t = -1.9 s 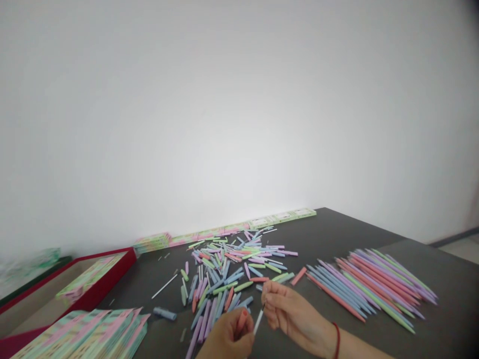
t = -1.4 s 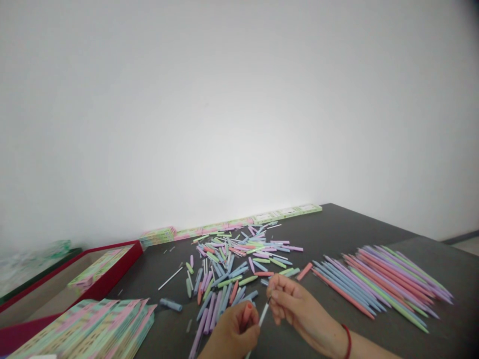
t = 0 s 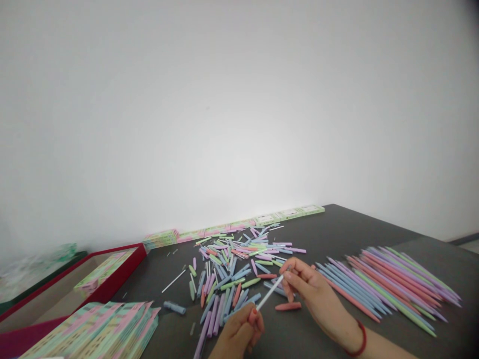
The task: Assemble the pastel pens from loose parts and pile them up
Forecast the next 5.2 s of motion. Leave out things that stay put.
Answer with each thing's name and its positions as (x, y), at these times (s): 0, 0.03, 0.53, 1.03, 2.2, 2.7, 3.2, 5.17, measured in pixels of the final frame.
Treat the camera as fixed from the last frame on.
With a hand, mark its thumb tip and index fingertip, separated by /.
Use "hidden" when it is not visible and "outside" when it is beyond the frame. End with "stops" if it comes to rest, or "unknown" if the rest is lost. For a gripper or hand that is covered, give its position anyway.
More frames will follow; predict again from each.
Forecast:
white pen refill: (269, 294) (269, 294) (268, 305) (266, 318) hidden hidden (256, 313) hidden
pink pen barrel: (252, 317) (253, 317) (256, 334) (257, 342) hidden hidden (244, 336) (258, 332)
pink pen tip section: (288, 306) (288, 306) (288, 306) (288, 306) (288, 306) (288, 306) (288, 306) (271, 316)
pink pen tube: (313, 267) (313, 267) (313, 267) (313, 267) (313, 267) (291, 275) (273, 282) (277, 282)
left hand: (258, 313)/(260, 333) (259, 314)/(261, 334) (262, 316)/(270, 339) (265, 320)/(277, 341) unknown
right hand: (281, 274)/(280, 277) (280, 277)/(279, 279) (274, 288)/(274, 294) (267, 305)/(271, 315) (294, 300)/(284, 298) (298, 277)/(298, 278) (280, 307)/(282, 304) (274, 322)/(277, 330)

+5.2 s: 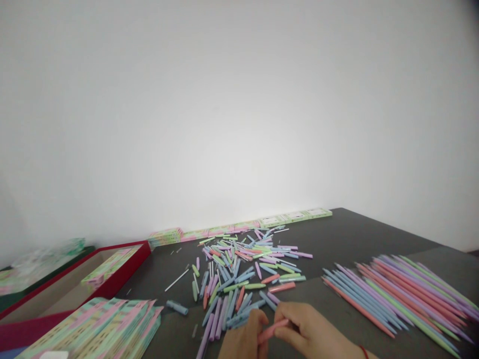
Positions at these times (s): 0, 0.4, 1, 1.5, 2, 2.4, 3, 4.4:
pink pen barrel: (261, 339) (266, 345) (265, 343) (267, 344) (257, 316) (259, 311) (266, 324) (248, 347)
pink pen tip section: (278, 326) (279, 340) (276, 341) (284, 340) (282, 318) (278, 314) (288, 323) hidden
right hand: (279, 330)/(282, 338) (277, 335)/outside (279, 340)/(287, 354) (280, 352)/(279, 351) (274, 324)/(280, 338) (274, 308)/(277, 333) (281, 333)/(283, 334) outside

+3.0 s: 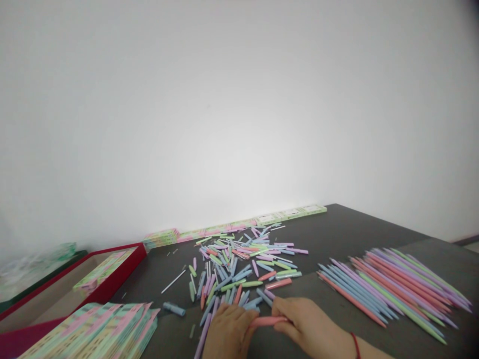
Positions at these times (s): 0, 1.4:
pink pen barrel: (263, 321) (245, 345)
left hand: (255, 324)/(260, 320) (230, 294)/(234, 315)
right hand: (277, 329)/(280, 330) outside

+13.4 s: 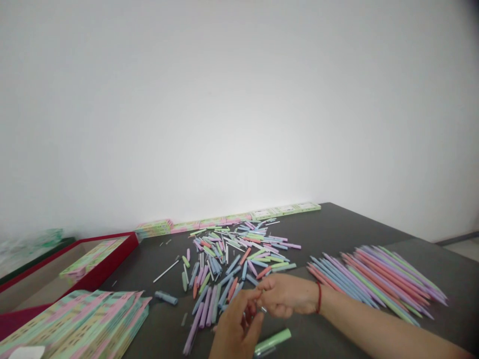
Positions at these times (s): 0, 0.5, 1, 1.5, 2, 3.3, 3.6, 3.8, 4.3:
small green pen clicker: (263, 308) (278, 297) (270, 297) (262, 298) (270, 281) hidden hidden (262, 301) (263, 297)
left hand: (258, 314)/(263, 304) (260, 307)/(260, 316) (267, 313)/(269, 323) (260, 303)/(262, 319) (260, 308)/(263, 315) unknown
right hand: (258, 310)/(263, 313) (276, 279)/(262, 278) (272, 290)/(256, 272) (272, 302)/(259, 283) (274, 277)/(272, 283) (255, 336)/(244, 338) (257, 337)/(248, 333) (261, 298)/(265, 302) (267, 290)/(268, 294)

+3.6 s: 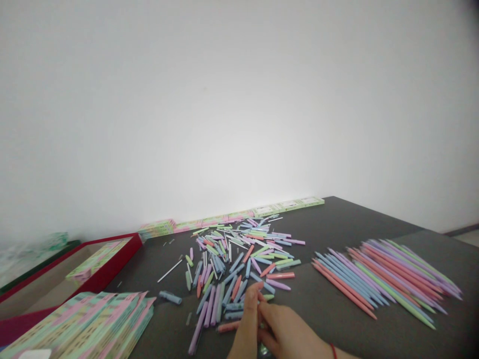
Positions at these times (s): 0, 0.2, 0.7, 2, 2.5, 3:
green pen barrel: (264, 350) (264, 350) (264, 350) (264, 350) (264, 350) (271, 314)
small green pen clicker: hidden (266, 299) (268, 296) (266, 298) (264, 302) (290, 295)
left hand: (256, 286)/(268, 290) (257, 294)/(255, 286) (259, 304)/(260, 309) (260, 305)/(262, 308) (261, 305)/(259, 301) (264, 321)/(267, 320)
right hand: (262, 335)/(254, 332) (265, 296)/(269, 300) (271, 288)/(272, 292) (268, 293)/(270, 299) (269, 304)/(265, 318) (301, 295)/(302, 307)

